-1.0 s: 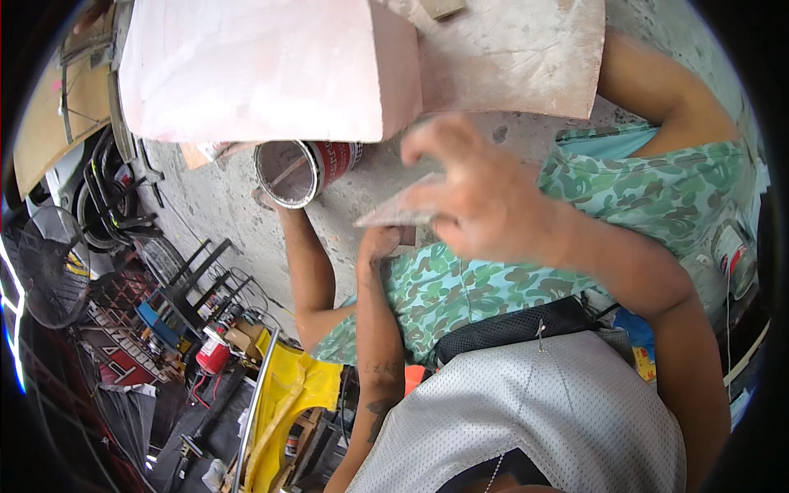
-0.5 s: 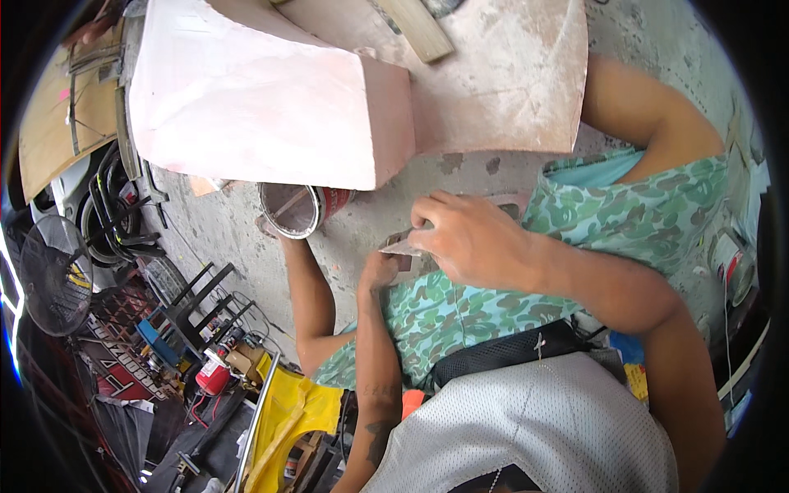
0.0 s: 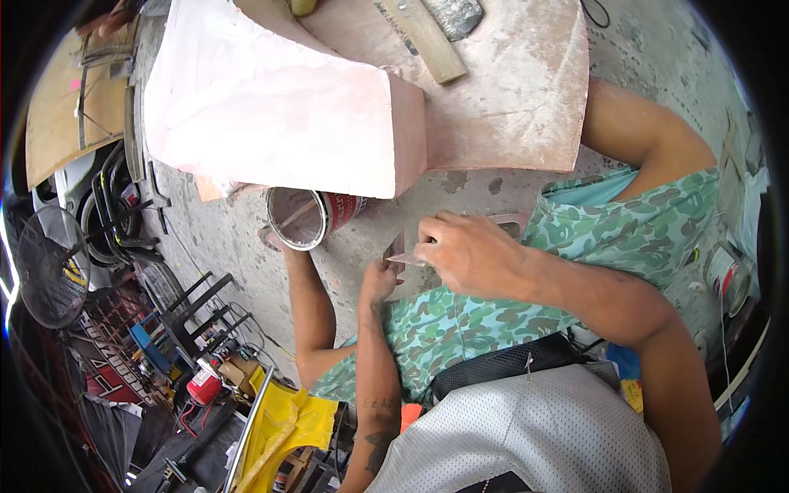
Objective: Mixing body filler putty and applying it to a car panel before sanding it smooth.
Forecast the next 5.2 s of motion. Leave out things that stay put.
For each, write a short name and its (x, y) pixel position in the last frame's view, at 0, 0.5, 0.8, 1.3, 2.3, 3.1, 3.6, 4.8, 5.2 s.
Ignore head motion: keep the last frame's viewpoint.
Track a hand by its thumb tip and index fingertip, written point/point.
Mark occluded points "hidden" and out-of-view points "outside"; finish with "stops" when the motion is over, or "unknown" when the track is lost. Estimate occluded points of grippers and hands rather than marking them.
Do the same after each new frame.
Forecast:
flat putty spreader: (411, 259) (406, 262) (413, 257) (426, 246) (428, 244) (437, 241) (433, 254) (425, 249) (425, 249)
flat putty spreader: (396, 249) (398, 253) (404, 247) (395, 244) (403, 239) (409, 247) (385, 228) (402, 218) (399, 221)
left hand: (396, 261)/(403, 257) (401, 262)/(402, 252) (405, 256)/(403, 244) (399, 249)/(398, 230) (403, 252)/(401, 235) (414, 258)/(408, 240) (387, 244)/(396, 227) (253, 160)/(229, 142) (278, 155)/(238, 145)
right hand: (443, 263)/(431, 256) (441, 263)/(433, 259) (443, 259)/(434, 255) (451, 248)/(440, 244) (451, 247)/(440, 241) (454, 245)/(446, 238) (449, 259)/(441, 245) (443, 245)/(436, 240) (442, 247)/(435, 243)

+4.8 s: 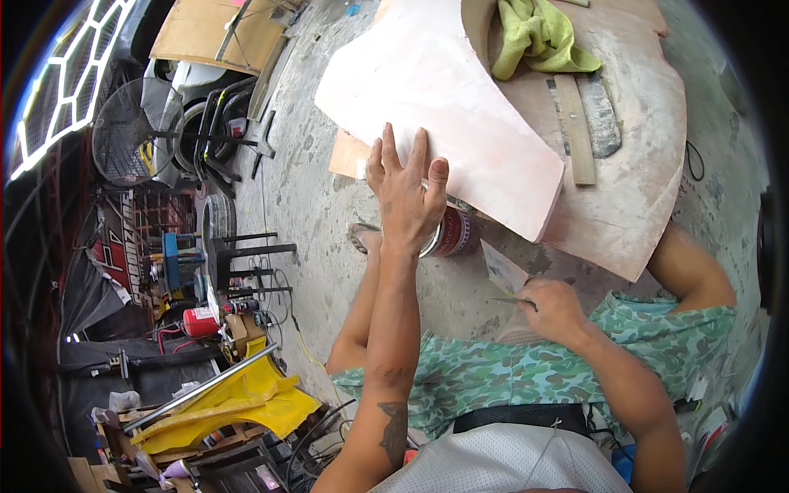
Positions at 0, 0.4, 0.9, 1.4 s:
left hand: (444, 161)/(418, 136) (464, 170)/(424, 143) (448, 164)/(424, 147) (435, 157)/(412, 145)

